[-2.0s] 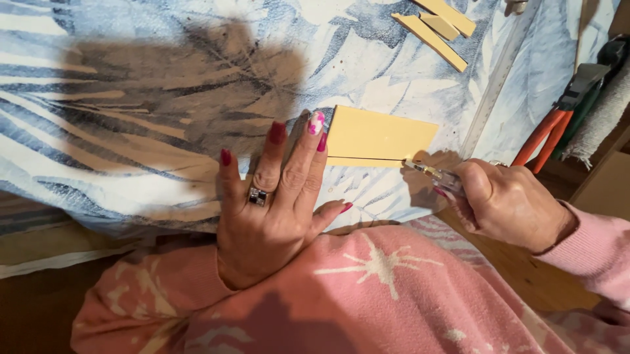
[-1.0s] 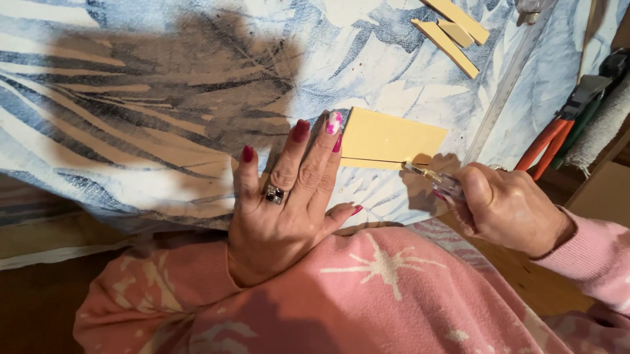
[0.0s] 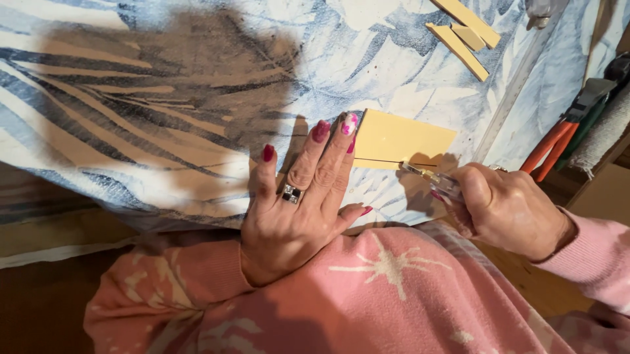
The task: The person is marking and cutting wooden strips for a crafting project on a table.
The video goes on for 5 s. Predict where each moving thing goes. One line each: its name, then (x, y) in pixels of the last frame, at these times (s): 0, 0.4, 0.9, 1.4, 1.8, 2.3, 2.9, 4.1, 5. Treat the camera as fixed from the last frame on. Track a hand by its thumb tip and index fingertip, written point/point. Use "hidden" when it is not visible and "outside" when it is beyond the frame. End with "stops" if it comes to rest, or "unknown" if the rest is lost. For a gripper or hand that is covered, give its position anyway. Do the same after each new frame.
yellow glass sheet: (403, 142) (403, 142) (403, 142) (403, 142) (403, 142) (403, 142) (403, 142) (403, 142) (421, 140)
translucent pistol-grip glass cutter: (446, 184) (442, 183) (437, 185) (430, 187) (423, 186) (414, 186) (405, 184) (486, 207) (586, 184)
left hand: (362, 203)/(340, 142) (363, 208)/(340, 136) (360, 221)/(339, 138) (362, 223)/(339, 138) (360, 221)/(342, 138) (358, 224)/(342, 140) (356, 223)/(344, 140) (375, 191)/(432, 123) (402, 173)/(445, 89)
right hand: (456, 202)/(471, 191) (453, 200)/(460, 182) (446, 203)/(456, 186) (440, 204)/(447, 182) (434, 204)/(444, 186) (421, 205)/(441, 196) (417, 204)/(431, 191) (463, 205)/(514, 203) (487, 227)/(559, 165)

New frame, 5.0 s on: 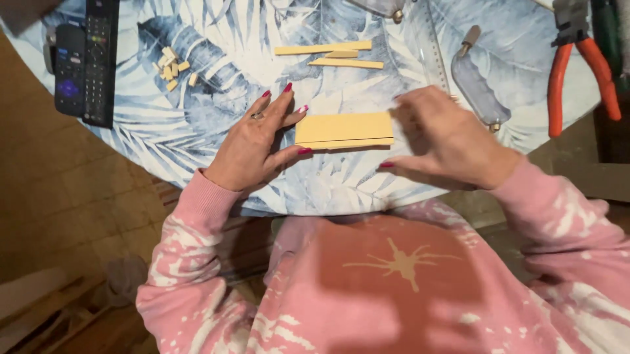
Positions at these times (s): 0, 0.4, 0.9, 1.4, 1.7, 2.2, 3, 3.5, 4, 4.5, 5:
yellow glass sheet: (345, 131) (349, 125) (317, 142) (301, 159) (305, 163) (298, 144) (268, 130) (276, 128) (283, 126) (284, 127) (288, 128)
orange-handled pliers: (577, 54) (577, 54) (577, 54) (577, 54) (553, 68) (556, 91) (404, 160) (385, 158) stops
left hand: (305, 150)/(291, 96) (292, 148)/(253, 86) (264, 112)/(299, 84) (243, 146)/(277, 127) (248, 149)/(278, 135) (233, 133)/(257, 115) (168, 138)/(210, 109) (182, 136)/(224, 108) (195, 132)/(234, 108) (203, 127)/(235, 108) (206, 128)/(239, 110)
right hand: (388, 162)/(404, 94) (393, 127)/(393, 119) (415, 155)/(453, 117) (533, 125)/(576, 125) (527, 128)/(566, 111) (592, 134)/(565, 142) (443, 182)/(427, 181) (419, 180)/(413, 179) (415, 182)/(409, 178) stops

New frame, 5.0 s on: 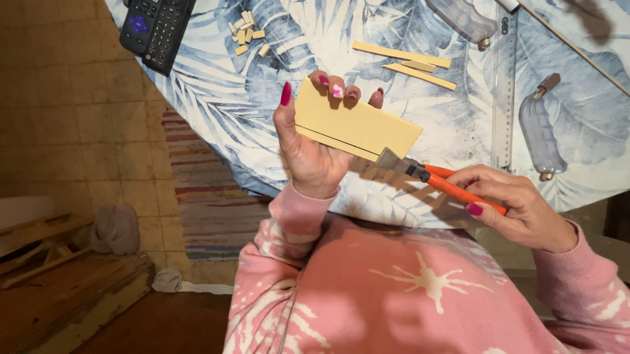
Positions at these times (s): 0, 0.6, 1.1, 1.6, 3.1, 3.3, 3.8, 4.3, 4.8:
yellow glass sheet: (356, 123) (344, 120) (347, 119) (349, 118) (352, 115) (352, 112) (396, 117) (411, 72) (383, 36)
thin yellow strip: hidden hidden hidden hidden (333, 135) (334, 132) (380, 138) (395, 95) (394, 102)
orange-handled pliers: (440, 179) (430, 173) (433, 166) (436, 165) (438, 165) (439, 166) (485, 157) (494, 115) (601, 84)
left hand: (287, 103)/(323, 93) (246, 97)/(310, 86) (245, 95)/(307, 90) (247, 97)/(308, 90) (253, 93)/(312, 84) (256, 92)/(313, 79) (332, 92)/(355, 84) (369, 59)/(369, 51) (312, 39)/(313, 35)
right hand: (468, 209)/(460, 203) (461, 204)/(452, 172) (441, 184)/(446, 160) (450, 185)/(448, 159) (441, 188)/(443, 161) (450, 189)/(444, 162) (513, 180)/(498, 130) (509, 146)/(514, 125) (577, 138)/(588, 132)

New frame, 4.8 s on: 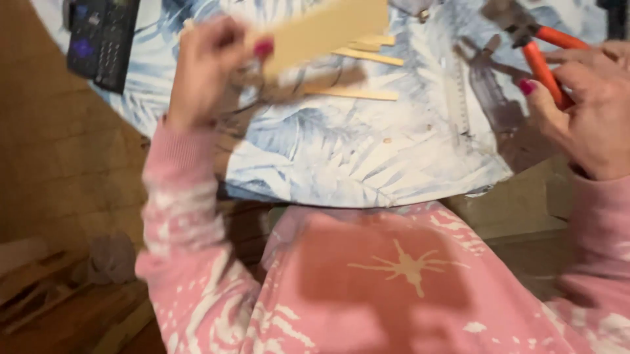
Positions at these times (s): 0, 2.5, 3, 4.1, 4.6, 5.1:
yellow glass sheet: (327, 31) (361, 156) (368, 160) (357, 166) (357, 164) (355, 153)
orange-handled pliers: (539, 45) (557, 60) stops
white-grey rag: hidden hidden (563, 138) (370, 183) (392, 221) (466, 166)
left hand: (257, 45)/(258, 42) (348, 171)/(345, 137) (354, 193)/(348, 141) (332, 211)/(355, 149) (323, 208)/(359, 150) (342, 183)/(354, 174)

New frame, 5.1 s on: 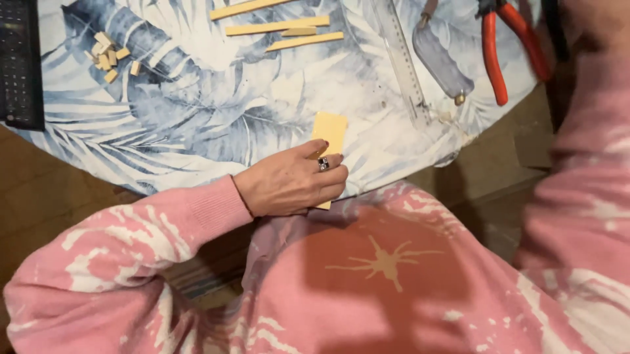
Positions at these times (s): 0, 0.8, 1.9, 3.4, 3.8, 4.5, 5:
yellow glass sheet: (325, 155) (326, 152) (325, 136) (317, 130) stops
white-grey rag: (434, 150) (555, 10) (555, 10) hidden hidden hidden hidden
clear plastic ruler: (402, 54) (387, 33) (425, 49) (341, 143) stops
white marker pen: hidden hidden hidden hidden (359, 173) (468, 119) (392, 130)
left hand: (318, 187)/(328, 176) (338, 180)/(310, 137) (341, 153)/(297, 153) (327, 169)/(287, 117) (309, 176)/(306, 169) (357, 233)/(353, 209) (341, 214)/(329, 197)
right hand: (557, 16)/(561, 4) (398, 78)/(410, 63) (479, 88)/(481, 79) outside (400, 173)/(395, 156) (409, 154)/(400, 142) (371, 156)/(372, 130)

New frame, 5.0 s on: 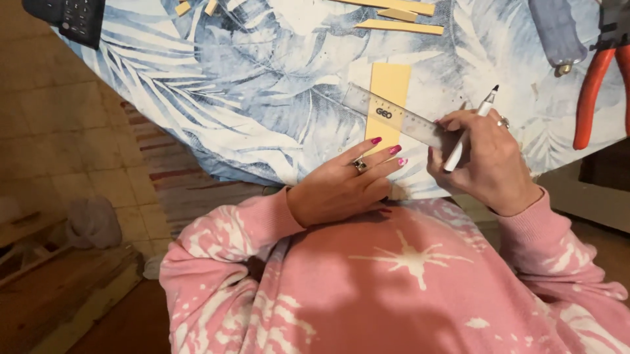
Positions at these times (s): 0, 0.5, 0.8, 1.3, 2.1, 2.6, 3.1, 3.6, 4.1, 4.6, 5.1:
clear plastic ruler: (423, 129) (445, 132) (440, 133) (432, 130) (431, 131) (430, 131) (461, 134) (465, 133) (465, 133) (462, 132) (431, 129)
white marker pen: (471, 130) (510, 125) (484, 137) (482, 138) (511, 122) (433, 106) (412, 106) (404, 106) (401, 109) (399, 110) (491, 113)
black marker cap: (388, 203) (379, 193) (374, 188) stops
left hand: (382, 203)/(374, 182) (378, 198)/(357, 190) (384, 201)/(360, 177) (383, 202)/(360, 177) (382, 203)/(362, 174) (384, 203)/(365, 170) (381, 200)/(365, 172) (382, 201)/(361, 176) stops
right hand: (434, 151)/(448, 123) (456, 152)/(488, 118) (440, 156)/(469, 127) (439, 157)/(465, 128) (513, 133)/(483, 102) (422, 92)/(408, 90) (392, 115)/(385, 109) (383, 112)/(381, 111) (382, 115)/(379, 113) (383, 116)/(380, 114) (464, 117)/(462, 100)

